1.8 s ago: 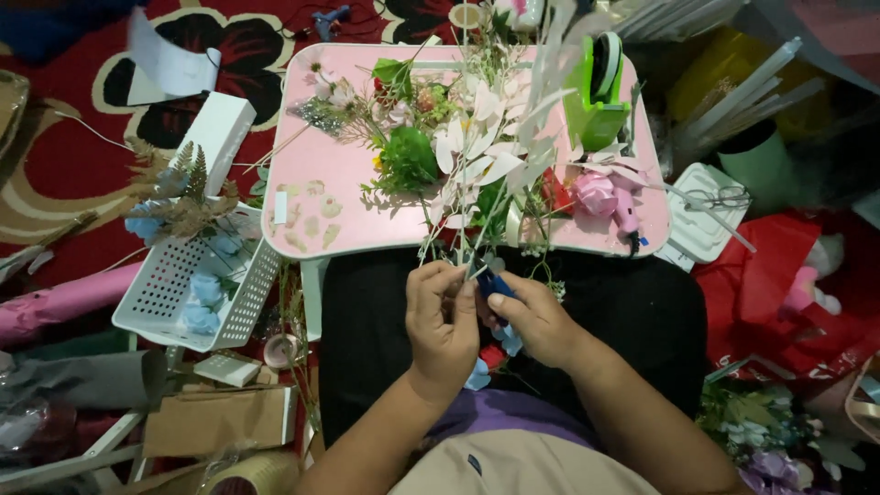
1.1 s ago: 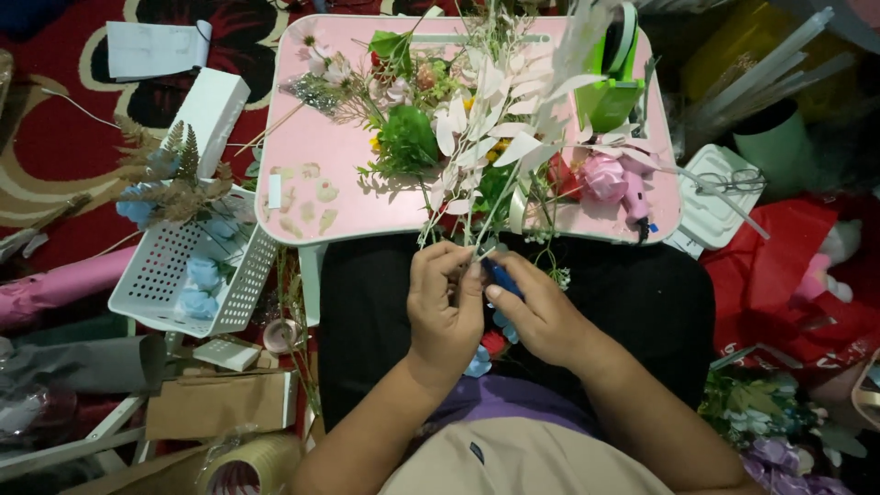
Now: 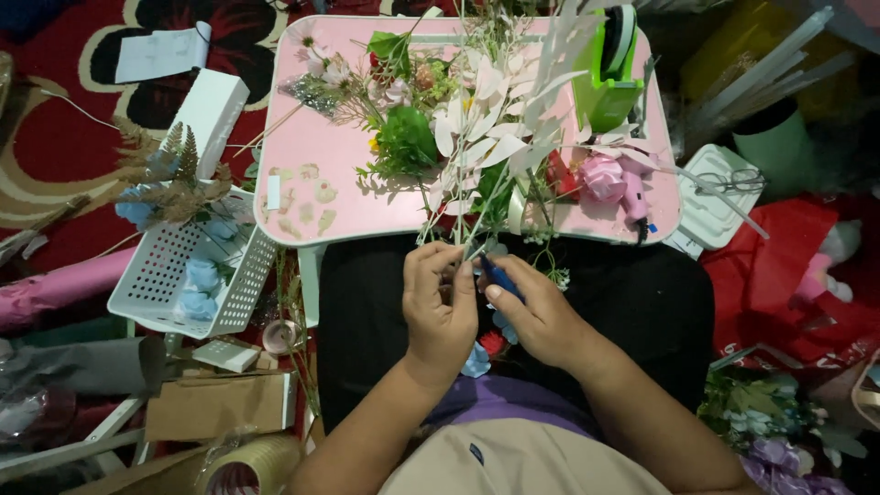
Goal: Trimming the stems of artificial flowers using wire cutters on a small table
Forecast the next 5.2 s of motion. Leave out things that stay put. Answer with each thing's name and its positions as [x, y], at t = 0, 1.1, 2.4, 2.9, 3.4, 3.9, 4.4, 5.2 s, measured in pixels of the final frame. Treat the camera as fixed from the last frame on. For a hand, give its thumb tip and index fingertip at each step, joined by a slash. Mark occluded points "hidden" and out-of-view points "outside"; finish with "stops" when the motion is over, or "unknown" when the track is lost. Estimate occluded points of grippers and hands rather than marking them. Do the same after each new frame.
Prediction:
blue-handled wire cutters: [499, 276] [496, 275] [493, 274] [484, 273] [476, 270] [485, 262] [492, 270] [496, 269]
artificial branch with pale leaves: [529, 144] [527, 144] [533, 148] [541, 153] [545, 152] [536, 146] [512, 144] [531, 146]
left hand: [465, 263]/[463, 252] [464, 267]/[464, 255] [537, 297]/[495, 252] [516, 281]/[489, 254] [511, 274]/[485, 254] [508, 279]/[473, 253] [471, 277]/[462, 239] [482, 286]/[475, 250]
right hand: [490, 283]/[477, 274] [492, 283]/[477, 270] [483, 280]/[480, 293] [456, 283]/[468, 287] [458, 279]/[468, 292] [477, 263]/[476, 294] [505, 251]/[482, 287] [508, 256]/[487, 291]

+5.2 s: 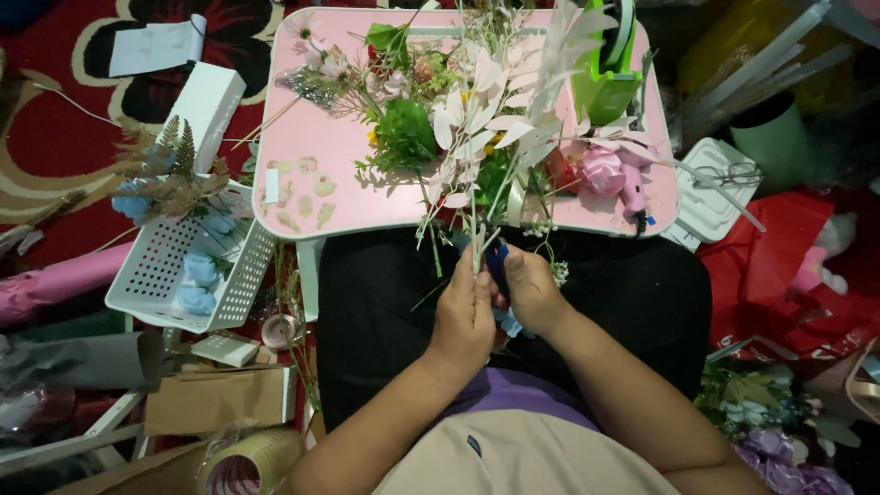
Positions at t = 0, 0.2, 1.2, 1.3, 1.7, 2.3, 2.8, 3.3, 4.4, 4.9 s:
artificial branch with pale leaves: [531, 138] [535, 138] [563, 146] [559, 144] [528, 146] [529, 146] [548, 139] [566, 145] [566, 144] [554, 146]
left hand: [482, 278]/[475, 243] [484, 274]/[472, 236] [481, 284]/[488, 247] [493, 277]/[488, 244] [540, 295]/[491, 260] [523, 275]/[489, 255] [478, 259]/[466, 230] [479, 266]/[464, 243] [488, 259]/[480, 252] [479, 259]/[470, 248]
right hand: [508, 248]/[487, 283] [512, 247]/[489, 293] [518, 263]/[496, 283] [501, 267]/[493, 292] [505, 276]/[474, 282] [508, 252]/[478, 284] [525, 253]/[489, 280] [486, 294]/[477, 283] [494, 290]/[480, 276] [485, 287]/[481, 276]

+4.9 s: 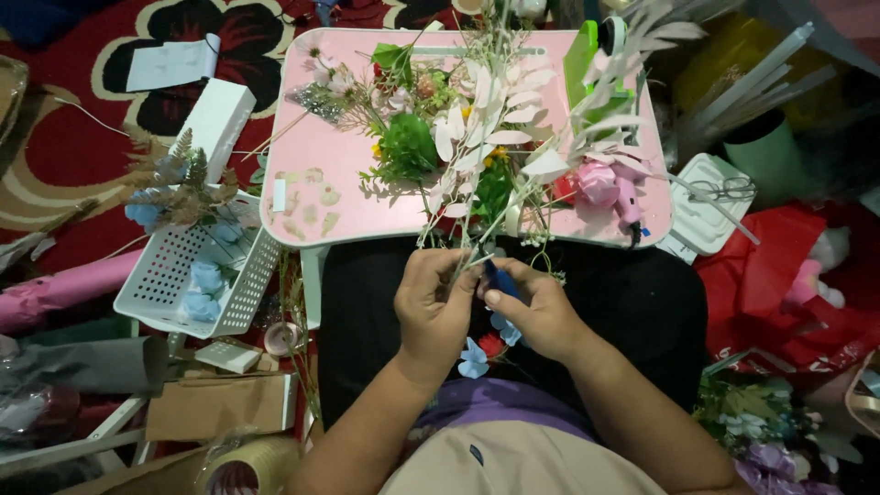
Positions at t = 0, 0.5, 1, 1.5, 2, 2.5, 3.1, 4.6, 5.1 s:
blue-handled wire cutters: [499, 279] [512, 275] [504, 282] [482, 285] [466, 280] [461, 281] [473, 273] [495, 278] [491, 279]
artificial branch with pale leaves: [547, 157] [534, 154] [522, 156] [499, 156] [476, 162] [480, 164] [508, 163] [539, 158] [529, 160]
left hand: [476, 264]/[467, 253] [486, 273]/[480, 259] [482, 282]/[478, 266] [531, 311]/[484, 258] [501, 290]/[478, 271] [491, 294]/[470, 273] [451, 280]/[423, 252] [464, 275]/[457, 262] [459, 276]/[460, 269]
right hand: [482, 293]/[478, 283] [493, 274]/[480, 273] [503, 291]/[497, 304] [501, 314]/[466, 290] [476, 275]/[463, 302] [468, 270]/[458, 302] [476, 265]/[475, 286] [471, 293]/[464, 271] [476, 291]/[465, 286]

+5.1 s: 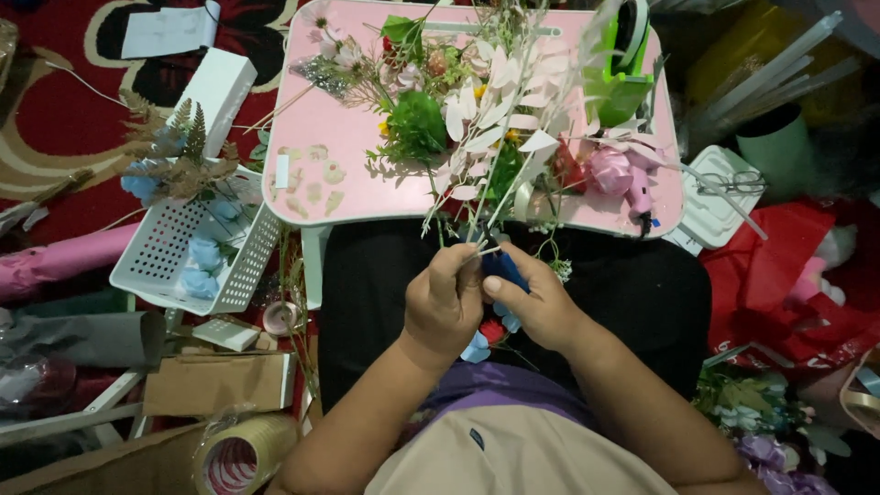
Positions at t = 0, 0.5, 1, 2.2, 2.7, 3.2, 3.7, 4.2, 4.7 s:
blue-handled wire cutters: [502, 267] [495, 267] [499, 257] [493, 269] [486, 267] [478, 249] [493, 256] [503, 268] [494, 275]
artificial branch with pale leaves: [550, 144] [550, 148] [563, 128] [528, 136] [506, 140] [507, 123] [518, 123] [569, 157] [557, 146]
left hand: [471, 263]/[473, 255] [474, 263]/[473, 255] [468, 262]/[470, 254] [518, 283]/[493, 243] [519, 281]/[486, 254] [510, 270]/[483, 259] [474, 262]/[473, 235] [474, 266]/[457, 228] [469, 263]/[472, 247]
right hand: [487, 278]/[475, 272] [494, 268]/[482, 298] [507, 267]/[500, 273] [517, 285]/[474, 276] [479, 261]/[472, 257] [472, 260]/[463, 256] [503, 254]/[477, 249] [514, 257]/[483, 270] [488, 278]/[481, 307]

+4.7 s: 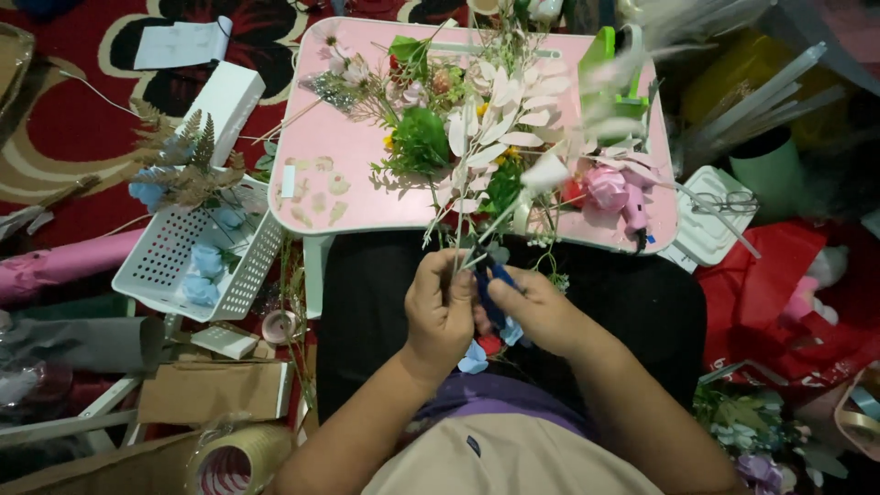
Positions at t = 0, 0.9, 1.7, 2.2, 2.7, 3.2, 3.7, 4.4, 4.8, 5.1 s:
artificial branch with pale leaves: [553, 162] [533, 146] [525, 147] [515, 145] [509, 150] [506, 150] [523, 156] [517, 154] stops
right hand: [486, 288]/[478, 316] [486, 282]/[472, 302] [484, 279]/[470, 275] [492, 274]/[477, 277] [478, 309]/[483, 307] [499, 326]/[473, 292] [478, 298]/[484, 301] [501, 285]/[484, 295] [504, 278]/[479, 301] [494, 277]/[476, 299]

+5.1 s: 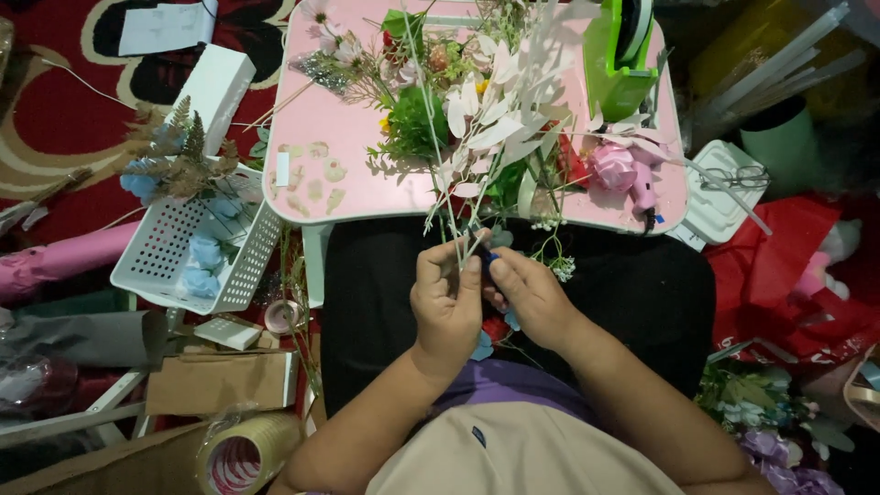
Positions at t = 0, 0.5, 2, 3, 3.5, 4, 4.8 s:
artificial branch with pale leaves: [517, 127] [511, 126] [515, 148] [511, 131] [510, 129] [501, 126] [528, 149]
left hand: [476, 258]/[469, 241] [478, 261]/[430, 226] [508, 267]/[475, 252] [466, 267]/[458, 235] [474, 266]/[465, 237] [526, 283]/[480, 258] [483, 271]/[473, 259]
right hand: [497, 260]/[479, 283] [485, 253]/[483, 283] [478, 246]/[452, 259] [492, 237]/[460, 259] [497, 241]/[484, 286] [452, 252]/[477, 282] [468, 263]/[485, 250]

